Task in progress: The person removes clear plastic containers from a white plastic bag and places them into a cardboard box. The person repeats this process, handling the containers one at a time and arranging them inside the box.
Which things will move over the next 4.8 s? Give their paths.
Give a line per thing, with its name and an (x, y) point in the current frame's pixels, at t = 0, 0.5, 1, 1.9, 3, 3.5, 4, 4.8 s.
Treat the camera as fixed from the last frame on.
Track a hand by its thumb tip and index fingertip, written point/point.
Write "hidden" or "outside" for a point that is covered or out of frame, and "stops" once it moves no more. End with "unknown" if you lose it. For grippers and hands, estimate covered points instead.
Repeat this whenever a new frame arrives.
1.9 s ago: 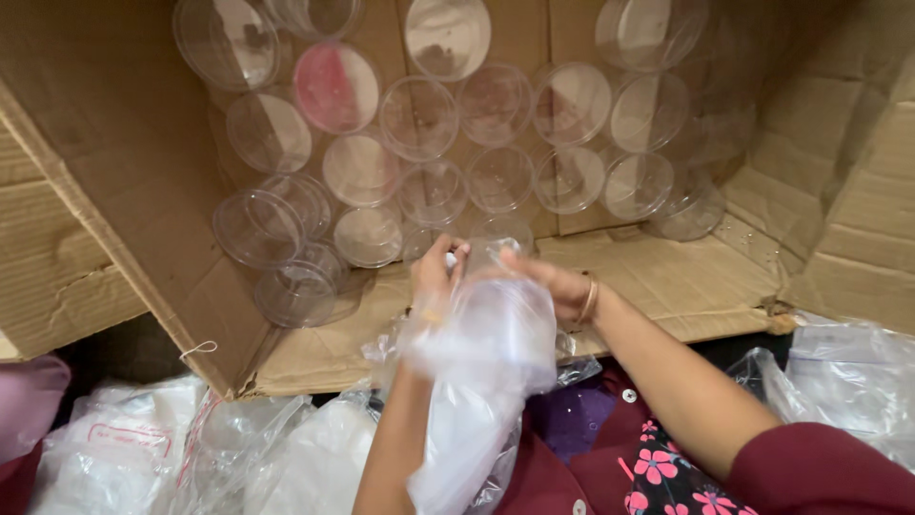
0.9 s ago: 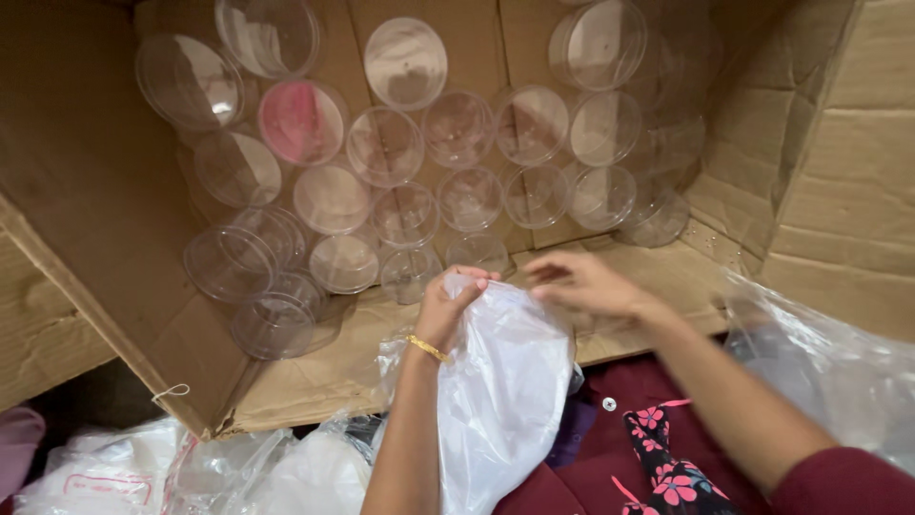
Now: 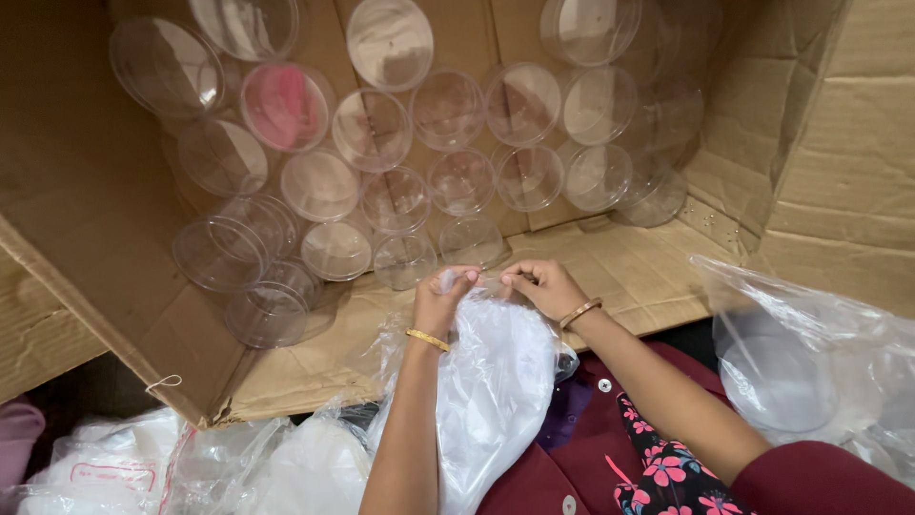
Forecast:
bunch of white plastic bags: (489, 386) (471, 378) (495, 393) (491, 394) (499, 408) (486, 404) (504, 387) (501, 383)
clear plastic container: (470, 242) (470, 242) (470, 242) (465, 246) (501, 279) (580, 385) (675, 378) hidden
left hand: (474, 275)/(476, 271) (431, 268)/(446, 279) (457, 280)/(448, 281) (446, 273)/(434, 249) (468, 273)/(467, 262) (498, 270)/(490, 255) (486, 258)/(482, 244) (470, 262)/(477, 254)
right hand: (506, 280)/(502, 281) (544, 267)/(540, 286) (510, 226)/(502, 221) (511, 251)/(490, 219) (520, 238)/(501, 250) (554, 317)/(542, 340) (690, 443)/(659, 362) (771, 404)/(763, 308)

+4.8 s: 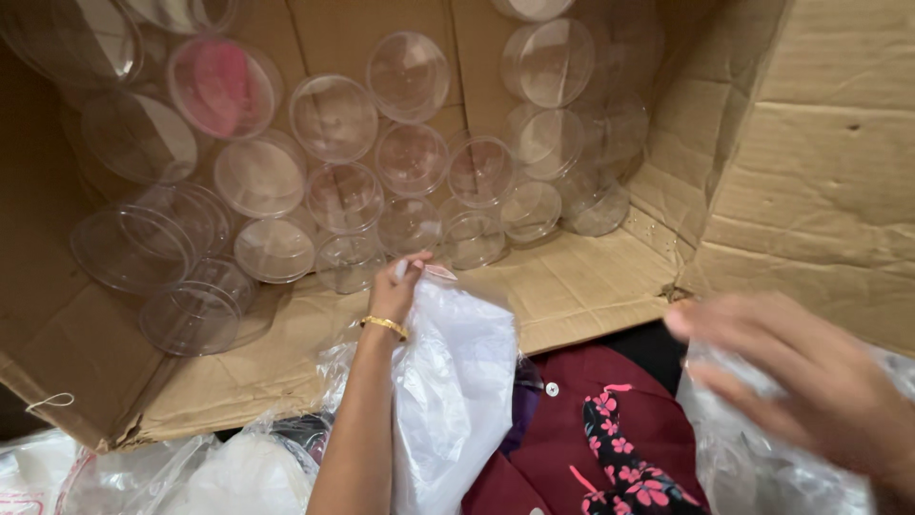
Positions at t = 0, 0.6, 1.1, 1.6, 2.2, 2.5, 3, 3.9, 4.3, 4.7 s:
bunch of white plastic bags: (450, 386) (446, 387) (446, 388) (468, 374) (458, 395) (445, 396) (451, 393) (447, 398) (429, 377) (428, 392)
clear plastic container: (475, 239) (475, 239) (475, 239) (475, 239) (475, 239) (475, 239) (475, 239) (478, 262) (439, 256) (432, 269)
left hand: (421, 262)/(429, 255) (424, 269)/(429, 254) (422, 268)/(430, 258) (432, 250)/(438, 238) (437, 263)/(444, 267) (398, 253)/(409, 267) (433, 278)/(433, 255) (432, 263)/(429, 259) (406, 249)/(404, 231) (390, 276)/(392, 261)

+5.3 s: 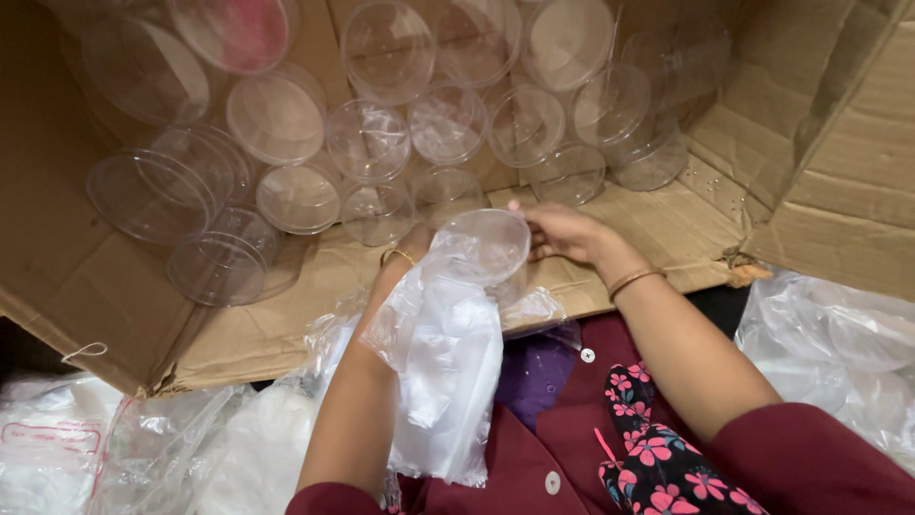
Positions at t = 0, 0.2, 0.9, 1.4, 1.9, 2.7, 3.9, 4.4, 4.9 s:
bunch of white plastic bags: (446, 365) (446, 364) (435, 354) (443, 366) (474, 335) (449, 351) (486, 367) (510, 369) (468, 349)
clear plastic container: (482, 250) (482, 248) (475, 244) (483, 290) outside hidden hidden hidden hidden
left hand: (457, 240)/(451, 240) (444, 233)/(436, 235) (436, 251)/(436, 240) (461, 153)/(452, 148) (461, 210)/(458, 189) (476, 206)/(473, 193) (482, 220)/(485, 214) (498, 215)/(506, 235) (409, 202)/(426, 223)
right hand: (509, 207)/(499, 223) (519, 209)/(513, 217) (494, 226)/(494, 227) (517, 168)/(458, 225) outside (557, 181)/(589, 124) (509, 237)/(505, 235) (570, 213)/(559, 214) (580, 172)/(545, 181)

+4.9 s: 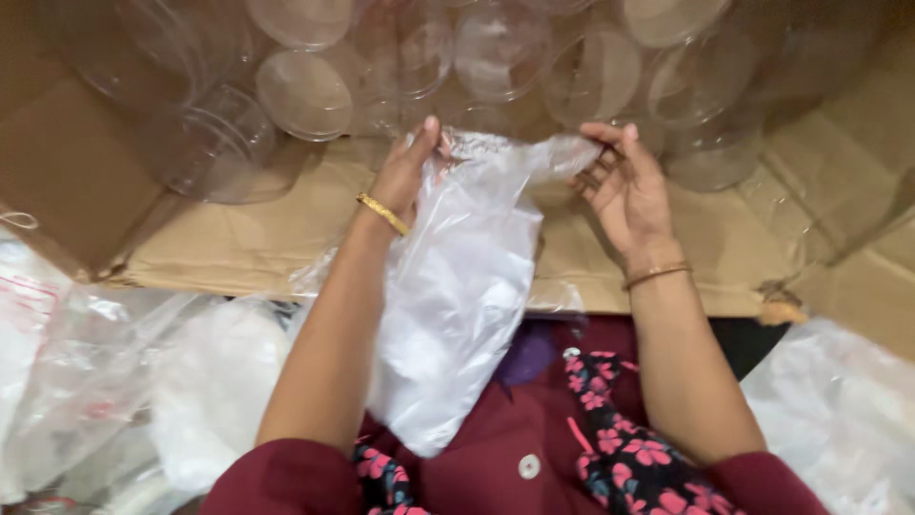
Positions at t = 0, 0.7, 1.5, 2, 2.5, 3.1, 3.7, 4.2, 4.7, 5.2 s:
bunch of white plastic bags: (457, 293) (464, 301) (468, 295) (467, 320) (461, 315) (477, 302) (465, 318) (465, 285) (470, 296) (484, 310)
clear plastic container: (476, 126) (476, 126) (492, 135) (526, 197) (500, 143) (510, 143) (496, 189) (506, 174) (527, 212) (622, 347)
left hand: (433, 117)/(447, 146) (483, 164)/(467, 183) (453, 156)/(444, 118) (470, 181)/(475, 164) (462, 181)/(461, 161) (474, 165)/(459, 172) (445, 182)/(448, 159) (464, 172)/(459, 166) (486, 181)/(480, 169) (559, 158)/(551, 142)
right hand: (635, 133)/(591, 133) (635, 125)/(619, 158) (535, 158)/(531, 96) (593, 224)/(570, 168) (538, 211)/(529, 137) (547, 180)/(552, 115) (557, 207)/(528, 174) (535, 163)/(524, 162) (563, 159)/(550, 154) (605, 259)/(562, 270)

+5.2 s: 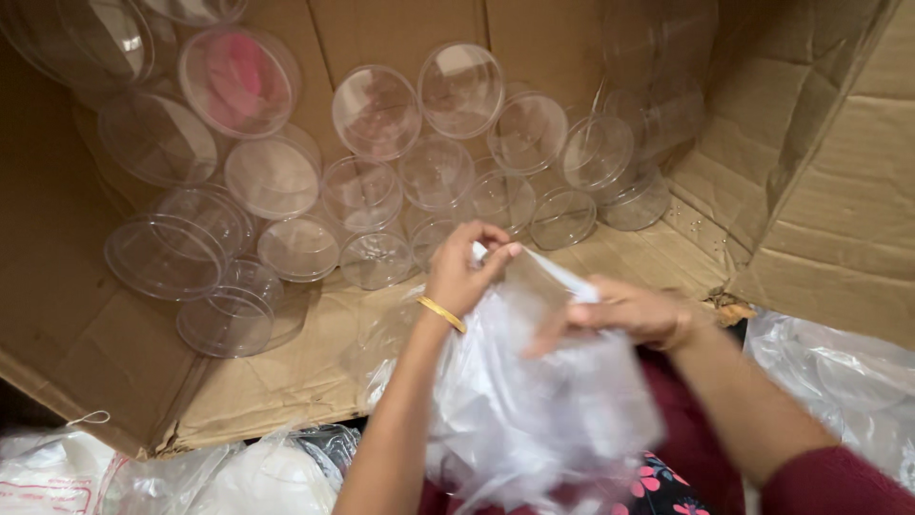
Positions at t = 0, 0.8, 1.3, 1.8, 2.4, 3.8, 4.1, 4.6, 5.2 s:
bunch of white plastic bags: (486, 393) (509, 372) (509, 378) (496, 381) (498, 374) (471, 382) (475, 390) (485, 379) (516, 364)
clear plastic container: (500, 203) (500, 203) (500, 203) (500, 203) (502, 218) (496, 281) (500, 281) (542, 409) hidden
left hand: (508, 248)/(499, 237) (494, 251)/(498, 243) (478, 252)/(479, 266) (465, 246)/(475, 264) (471, 245)/(459, 246) (452, 287)/(451, 285) (462, 295)/(460, 291) (499, 250)/(488, 243) (478, 233)/(505, 240)
right hand: (568, 321)/(541, 338) (525, 247)/(518, 243) (547, 246)/(539, 257) (527, 276)/(523, 285) (541, 210)/(537, 206) (518, 269)/(509, 268) (518, 266)/(504, 255) (520, 334)/(509, 360) (685, 312)/(682, 272)

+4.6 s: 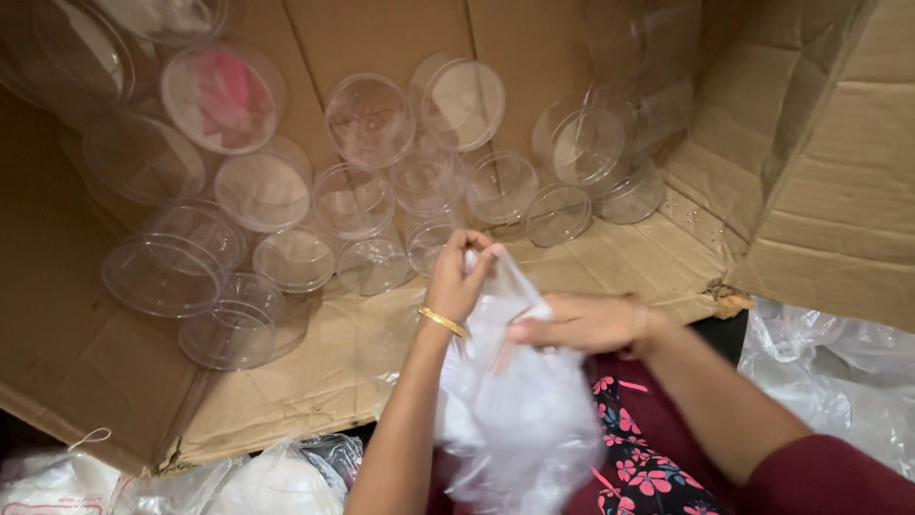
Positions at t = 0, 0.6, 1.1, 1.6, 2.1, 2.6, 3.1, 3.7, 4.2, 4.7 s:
bunch of white plastic bags: (486, 379) (516, 363) (519, 362) (523, 362) (488, 361) (474, 378) (474, 403) (481, 359) (478, 362) (473, 347)
clear plastic container: (435, 246) (435, 246) (435, 246) (435, 246) (435, 246) (447, 250) (475, 289) (470, 274) (479, 267) (556, 415)
left hand: (494, 250)/(483, 244) (472, 235)/(500, 240) (492, 260)/(499, 248) (501, 263)/(486, 267) (432, 274)/(438, 288) (422, 273)/(411, 274) (429, 300)/(426, 287) (434, 272)/(430, 281) (459, 273)/(452, 270) (484, 251)/(475, 234)
right hand: (516, 334)/(507, 360) (681, 304)/(677, 264) (534, 278)/(530, 267) (541, 262)/(529, 256) (592, 250)/(576, 272) (472, 245)/(469, 240) (527, 292)/(500, 247) (493, 252)/(489, 253) (489, 242)/(482, 251) (531, 323)/(520, 346)

